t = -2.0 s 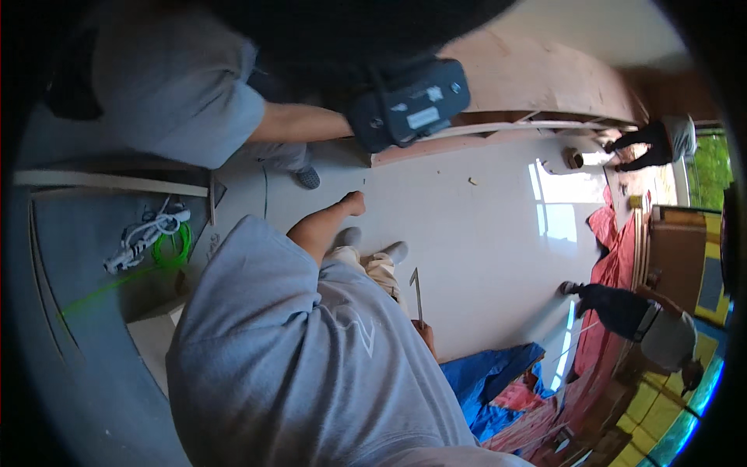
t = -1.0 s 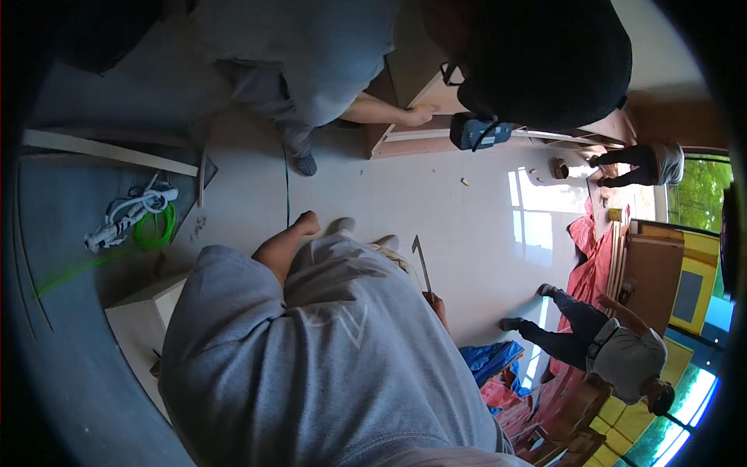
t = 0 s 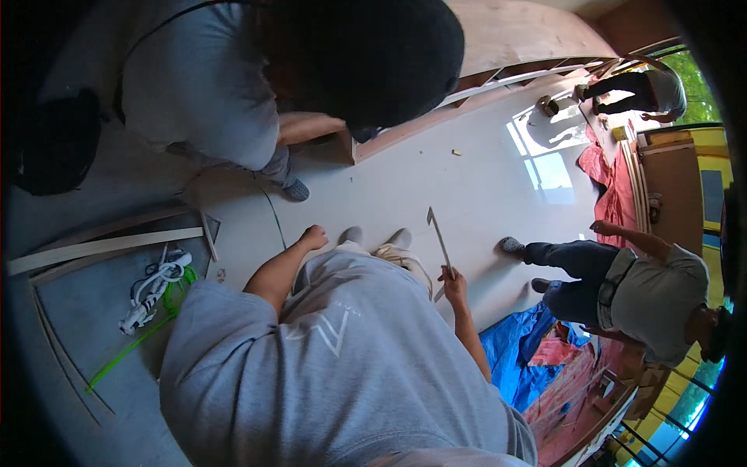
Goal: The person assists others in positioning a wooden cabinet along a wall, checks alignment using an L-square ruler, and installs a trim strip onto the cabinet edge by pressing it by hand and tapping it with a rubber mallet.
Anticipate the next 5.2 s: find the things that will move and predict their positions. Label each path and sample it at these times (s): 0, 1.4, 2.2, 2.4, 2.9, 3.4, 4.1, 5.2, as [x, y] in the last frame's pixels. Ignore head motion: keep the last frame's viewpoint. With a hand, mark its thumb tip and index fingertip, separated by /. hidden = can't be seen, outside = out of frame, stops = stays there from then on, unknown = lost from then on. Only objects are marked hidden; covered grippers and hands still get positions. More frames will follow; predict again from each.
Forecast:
metal L-square ruler: [442, 245] [442, 190] [432, 138] [427, 131] [412, 120] [392, 118] [398, 119] [472, 82]
left hand: [327, 241]/[323, 234] [375, 229]/[367, 213] [352, 122]/[340, 116] [350, 118]/[345, 118] [352, 110]/[348, 103] [356, 109]/[354, 103] [358, 109]/[352, 103] [354, 107]/[345, 104]
right hand: [444, 269]/[442, 270] [434, 202]/[427, 203] [446, 152]/[443, 155] [444, 142]/[441, 147] [422, 136]/[421, 135] [401, 135]/[398, 136] [405, 140]/[400, 138] [464, 127]/[465, 119]

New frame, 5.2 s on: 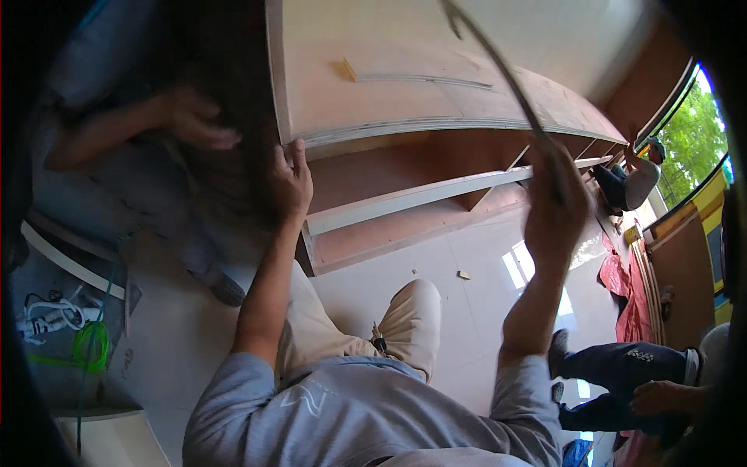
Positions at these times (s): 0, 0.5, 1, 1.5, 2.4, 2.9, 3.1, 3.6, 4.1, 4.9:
metal L-square ruler: [519, 96] [389, 58] [391, 65] [389, 74] stops
left hand: [300, 142]/[290, 140] [312, 139]/[303, 139] [255, 118]/[258, 99] [208, 103]/[223, 76] [254, 82]/[276, 68] [224, 76]/[237, 52] [203, 80]/[209, 56] [239, 96]/[245, 85] [229, 102]/[235, 89] [222, 110]/[225, 100]
right hand: [526, 153]/[523, 140] [399, 67]/[400, 64] [403, 75]/[407, 70] [404, 68]/[408, 64] [456, 80]/[453, 78] [454, 79]/[456, 77] [461, 79]/[462, 80] [447, 79]/[445, 91] [442, 84]/[438, 94] [441, 84]/[436, 93]

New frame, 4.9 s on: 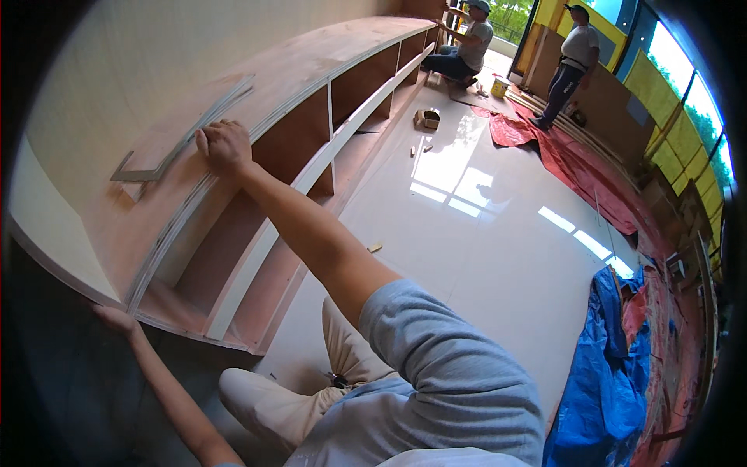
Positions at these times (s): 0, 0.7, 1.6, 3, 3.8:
left hand: [91, 301]/[89, 287] [94, 299]/[93, 282] [96, 295]/[94, 283] [140, 295]/[124, 282] [141, 297]/[135, 297]
right hand: [203, 134]/[209, 142] [208, 133]/[212, 141] [211, 132]/[216, 140] [216, 123]/[218, 132] [203, 144]/[208, 145]

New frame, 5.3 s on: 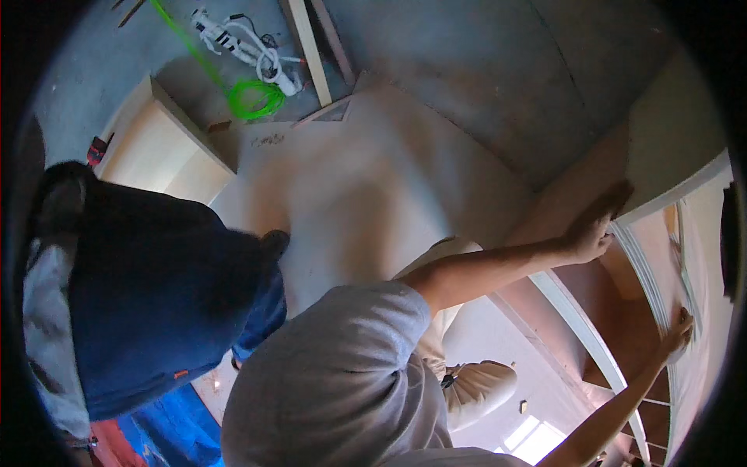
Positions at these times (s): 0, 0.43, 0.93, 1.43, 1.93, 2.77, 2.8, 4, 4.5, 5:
left hand: [609, 234]/[628, 191] [603, 222]/[619, 186] [597, 234]/[606, 195] [610, 157]/[608, 149] [563, 183]/[567, 181] [595, 209]/[582, 207] [593, 211]/[580, 211] [535, 256]/[532, 239] [548, 253]/[542, 233] [555, 244]/[544, 241]
right hand: [683, 316]/[686, 312] [688, 314]/[680, 309] [688, 312]/[679, 306] [685, 308]/[677, 304] [671, 282]/[665, 288] [666, 334]/[672, 346] [652, 331]/[658, 343] [572, 299]/[584, 300] [572, 298]/[582, 300] [571, 300]/[578, 303]

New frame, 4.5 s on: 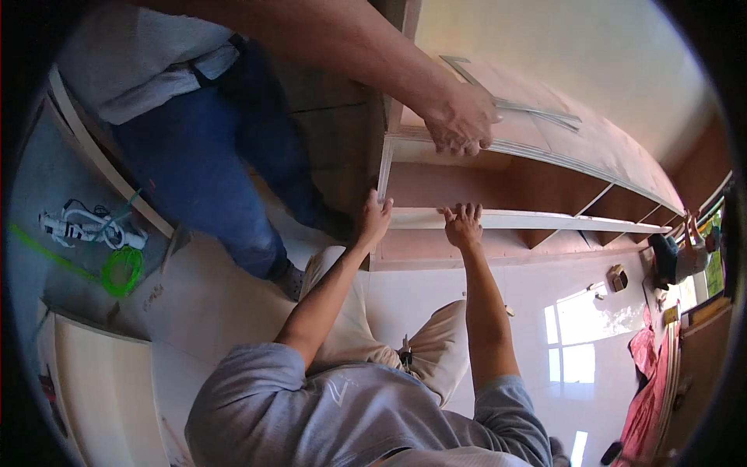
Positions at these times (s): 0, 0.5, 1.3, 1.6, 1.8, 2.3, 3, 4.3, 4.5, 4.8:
left hand: [391, 200]/[376, 191] [394, 190]/[385, 195] [391, 189]/[384, 194] [393, 188]/[384, 196] [393, 188]/[383, 196] [392, 190]/[383, 197] [390, 162]/[382, 148] [385, 140]/[382, 137] [389, 131]/[386, 139] [388, 135]/[391, 134]
right hand: [447, 210]/[460, 204] [450, 213]/[461, 209] [449, 210]/[460, 207] [449, 211]/[461, 208] [449, 211]/[460, 208] [448, 212]/[461, 207] [457, 200]/[462, 193] [516, 110]/[506, 107] [494, 92]/[489, 97] [498, 110]/[491, 110]

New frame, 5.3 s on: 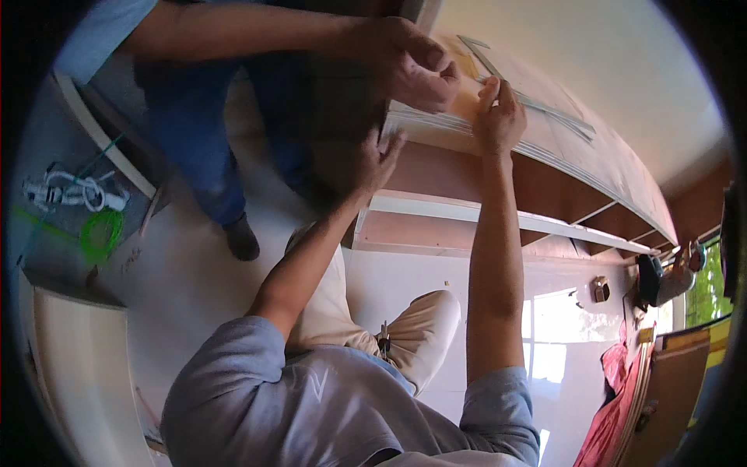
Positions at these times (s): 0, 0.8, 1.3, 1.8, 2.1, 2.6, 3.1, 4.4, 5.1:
left hand: [403, 129]/[393, 122] [398, 136]/[398, 103] [406, 124]/[402, 101] [390, 129]/[394, 112] [401, 129]/[402, 110] [397, 147]/[388, 157] [402, 145]/[390, 163] stops
right hand: [495, 83]/[489, 87] [417, 114]/[427, 96] [409, 119]/[420, 98] [399, 133]/[415, 108] [398, 126]/[414, 100] [406, 120]/[418, 92] [412, 119]/[419, 92] unknown

